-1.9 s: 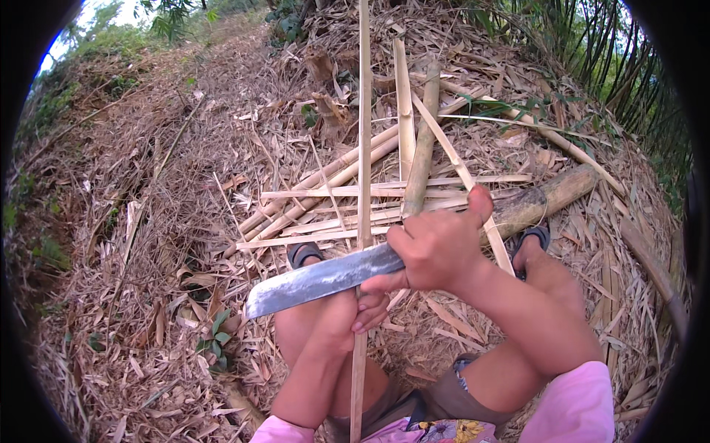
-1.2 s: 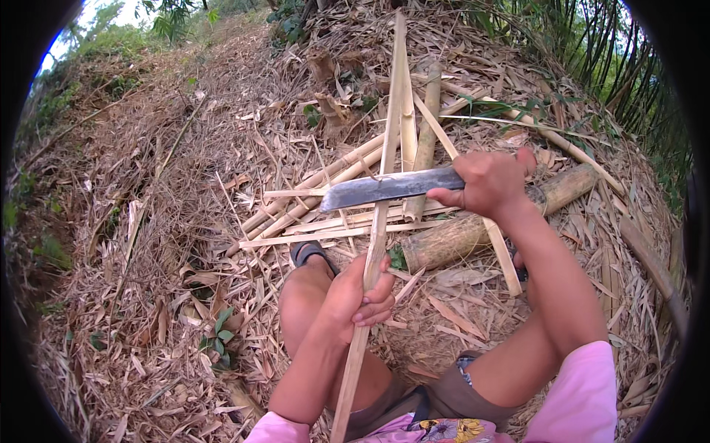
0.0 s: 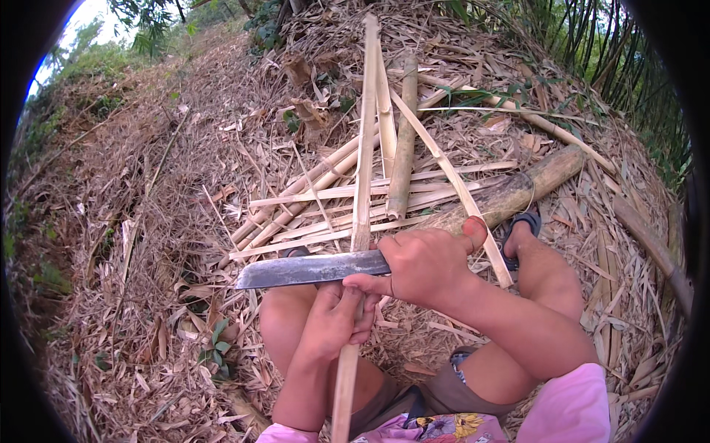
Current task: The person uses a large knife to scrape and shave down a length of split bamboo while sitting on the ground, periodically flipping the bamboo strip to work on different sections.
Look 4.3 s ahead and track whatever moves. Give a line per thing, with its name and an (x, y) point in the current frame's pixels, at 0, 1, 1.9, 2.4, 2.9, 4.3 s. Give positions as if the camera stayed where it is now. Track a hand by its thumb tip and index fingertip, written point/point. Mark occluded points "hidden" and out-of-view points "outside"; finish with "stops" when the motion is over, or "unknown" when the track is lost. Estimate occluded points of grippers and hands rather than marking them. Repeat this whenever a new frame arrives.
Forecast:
large knife with reddish handle: (353, 265) (419, 202) (379, 214) (438, 144) (437, 143) (410, 155)
long split bamboo strip: (361, 227) (345, 242) (365, 242) (382, 242) (400, 234) (382, 251)
left hand: (356, 275)/(370, 293) (343, 282)/(358, 291) (363, 283)/(374, 292) (364, 322)/(372, 335) (361, 349)/(366, 367) (317, 432)/outside
right hand: (350, 283)/(401, 259) (422, 219)/(468, 196) (377, 237)/(423, 210) (441, 158)/(477, 170) (443, 155)/(471, 156) (435, 141)/(460, 147)

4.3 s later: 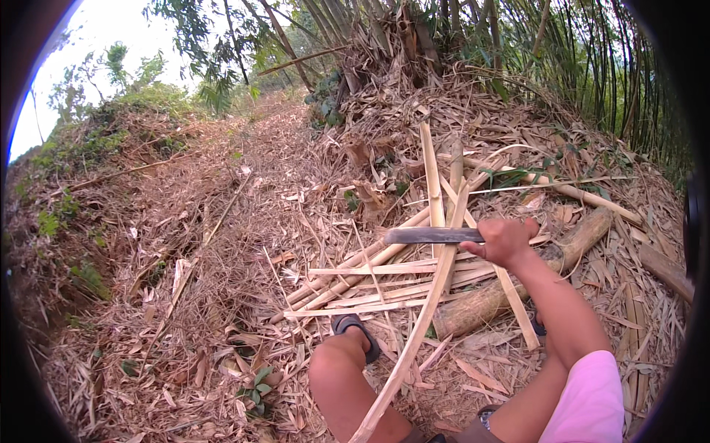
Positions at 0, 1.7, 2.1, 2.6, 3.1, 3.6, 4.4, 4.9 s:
large knife with reddish handle: (455, 235) (436, 292) (430, 290) (429, 268) (419, 284) (415, 304) (424, 285) (423, 293)
long split bamboo strip: (428, 310) (424, 273) (428, 273) (429, 284) (423, 271) (419, 278) (421, 272) (430, 272)
left hand: outside (424, 304)/(436, 312) (430, 303)/(444, 305) (430, 308)/(437, 319) (445, 322)/(431, 318) (441, 327)/(421, 317) (443, 328)/(428, 322) (425, 303)/(433, 318)
right hand: (474, 222)/(496, 225) (473, 298)/(463, 273) (457, 265)/(472, 272) (457, 267)/(469, 271) (448, 268)/(462, 277) (445, 271)/(457, 281) (458, 269)/(470, 274) (458, 267)/(467, 270)

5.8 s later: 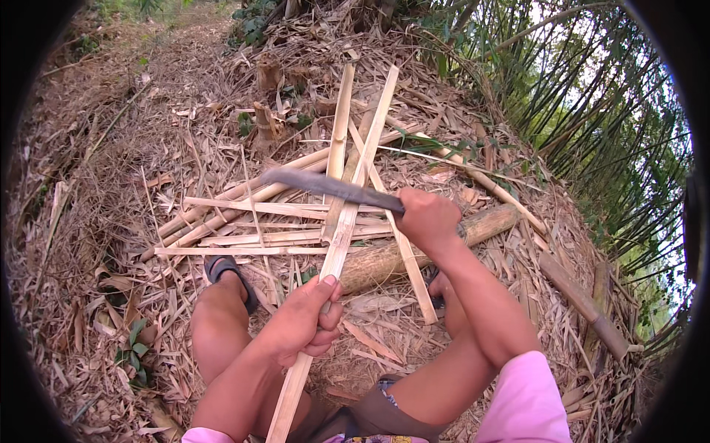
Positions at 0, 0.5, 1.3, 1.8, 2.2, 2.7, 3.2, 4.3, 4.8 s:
large knife with reddish handle: (357, 194) (365, 217) (442, 161) (398, 175) (430, 197) (337, 257) (317, 300) (318, 300) (367, 206)
long split bamboo strip: (338, 246) (363, 242) (379, 243) (376, 212) (379, 264) (353, 232) (341, 237) (338, 240) (349, 237)
left hand: (335, 282)/(337, 304) (339, 298)/(339, 321) (309, 369)/(313, 393) (316, 354)/(313, 345) (330, 336)/(330, 334) (330, 262)/(350, 268) (316, 276)/(328, 282) (318, 288)/(328, 291) (321, 289)/(332, 299)
right hand: (392, 214)/(399, 220) (410, 206)/(418, 206) (450, 191)/(454, 195) (395, 207)/(395, 221) (400, 222)/(385, 222) (367, 283)/(401, 273) (339, 312)/(386, 280) (342, 314)/(390, 288) (385, 251)/(420, 244)

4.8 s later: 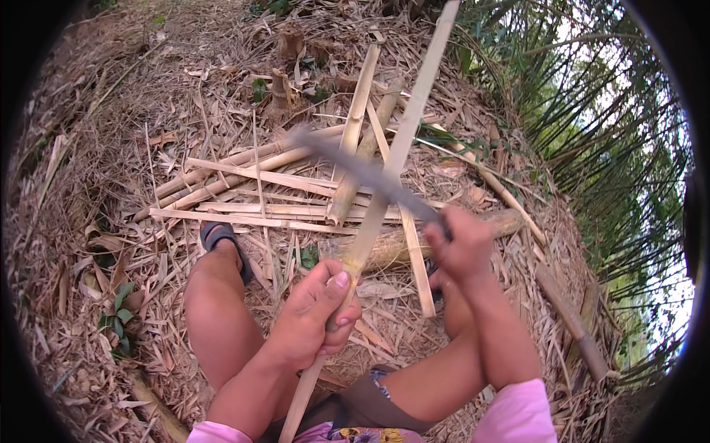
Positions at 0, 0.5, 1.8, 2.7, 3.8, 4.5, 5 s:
large knife with reddish handle: (390, 188) (329, 274) (446, 141) (369, 265) (338, 286) (361, 240) (442, 128)
long split bamboo strip: (373, 218) (358, 222) (355, 228) (357, 225) (359, 225) (367, 219) (383, 207)
left hand: (337, 271)/(346, 283) (335, 274)/(344, 291) (327, 273)/(345, 288) (326, 278)/(334, 308) (327, 284)/(348, 294) (333, 283)/(346, 301) (337, 283)/(345, 295)
right hand: (405, 238)/(438, 235) (357, 288)/(406, 269) (438, 195)/(462, 209) (396, 247)/(436, 231) (358, 298)/(410, 273) (398, 232)/(439, 226) (450, 164)/(467, 179)

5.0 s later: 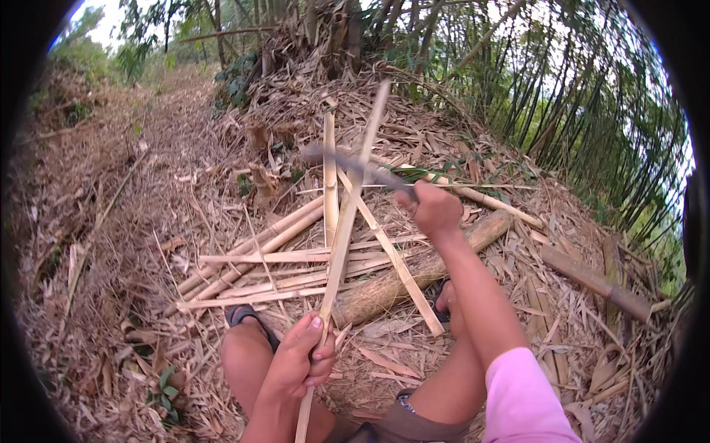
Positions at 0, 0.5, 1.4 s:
large knife with reddish handle: (377, 175) (420, 173) (434, 229)
long split bamboo strip: (338, 255) (375, 262) (359, 281)
left hand: (320, 318)/(330, 326) (310, 378)/(314, 393) (333, 360)/(332, 380)
right hand: (392, 202)/(417, 207) (432, 190)/(449, 208) (439, 239)/(448, 242)

